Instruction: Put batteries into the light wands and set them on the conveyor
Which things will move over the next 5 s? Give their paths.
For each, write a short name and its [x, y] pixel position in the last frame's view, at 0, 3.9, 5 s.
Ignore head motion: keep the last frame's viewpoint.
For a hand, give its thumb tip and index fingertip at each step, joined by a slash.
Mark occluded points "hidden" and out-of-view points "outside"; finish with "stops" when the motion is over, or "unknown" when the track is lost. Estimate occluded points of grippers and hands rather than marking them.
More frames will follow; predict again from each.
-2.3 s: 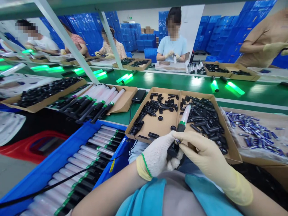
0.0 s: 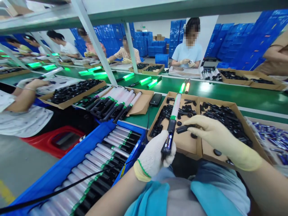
light wand with black handle: [172, 122] [220, 79] [220, 79]
blue battery: hidden [222, 144] [218, 148]
right hand: [187, 128]/[181, 127] [228, 149]/[224, 151] [257, 129]/[257, 130]

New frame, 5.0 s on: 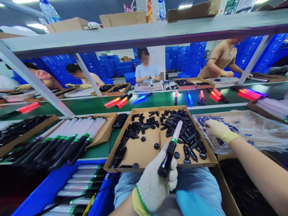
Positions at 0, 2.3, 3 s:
light wand with black handle: [173, 144] hidden [90, 160]
blue battery: [166, 162] hidden [91, 186]
right hand: [202, 127]/[203, 127] [126, 162]/[123, 165] [141, 143]/[140, 144]

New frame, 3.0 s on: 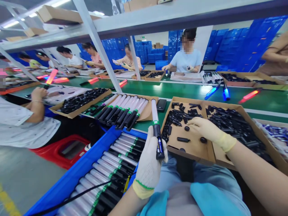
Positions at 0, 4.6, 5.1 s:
light wand with black handle: [156, 126] [194, 86] [194, 86]
right hand: [188, 127]/[184, 128] [273, 139]/[270, 139] [284, 137]/[278, 134]

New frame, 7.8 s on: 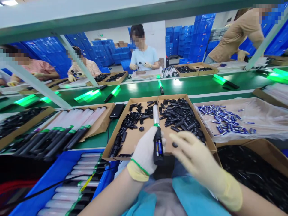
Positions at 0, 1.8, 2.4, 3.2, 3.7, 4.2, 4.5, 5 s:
light wand with black handle: [157, 128] hidden [83, 147] [89, 144] [73, 150] [82, 146] [90, 145] [101, 141]
blue battery: [158, 148] hidden [84, 174] [88, 174] [73, 182] [77, 177] [86, 178] [98, 172]
blue battery: [160, 148] hidden [87, 171] [92, 172] [77, 180] [82, 175] [90, 176] [102, 170]
right hand: [180, 143]/[173, 134] [126, 168]/[121, 160] [129, 145]/[124, 147] unknown

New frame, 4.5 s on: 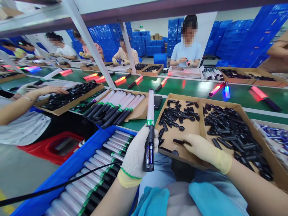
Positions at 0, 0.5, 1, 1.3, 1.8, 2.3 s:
light wand with black handle: [151, 126] [159, 126] [151, 125] [144, 127] [148, 126] [148, 125]
blue battery: [148, 155] [156, 153] [149, 152] [142, 154] [145, 155] [146, 154]
blue battery: [151, 155] [159, 153] [152, 152] [145, 154] [148, 155] [149, 154]
black battery cover: hidden hidden hidden [176, 140] [180, 144] hidden
left hand: [150, 129]/[155, 129] [156, 127]/[162, 128] [148, 127]/[155, 128] [141, 129]/[148, 130] [145, 129]/[153, 130] [145, 128]/[150, 127]
right hand: [186, 144]/[179, 141] [218, 130]/[212, 132] [168, 136]/[161, 137] [175, 138]/[172, 138] [186, 144]/[184, 142] [165, 146]/[159, 143]

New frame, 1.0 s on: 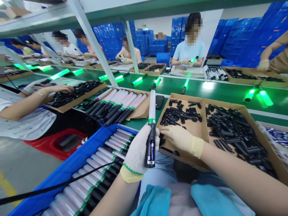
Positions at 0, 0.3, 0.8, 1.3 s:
light wand with black handle: [152, 125] [145, 127] [149, 126] [149, 125]
blue battery: [150, 152] [143, 153] [146, 154] [147, 154]
blue battery: [153, 152] [146, 153] [149, 154] [150, 153]
black battery cover: hidden [177, 140] [181, 145] hidden
left hand: [149, 127]/[157, 128] [143, 129]/[150, 130] [147, 128]/[154, 130] [146, 128]/[152, 127]
right hand: [169, 136]/[163, 136] [176, 138]/[174, 138] [187, 145]/[185, 143] [166, 146]/[160, 142]

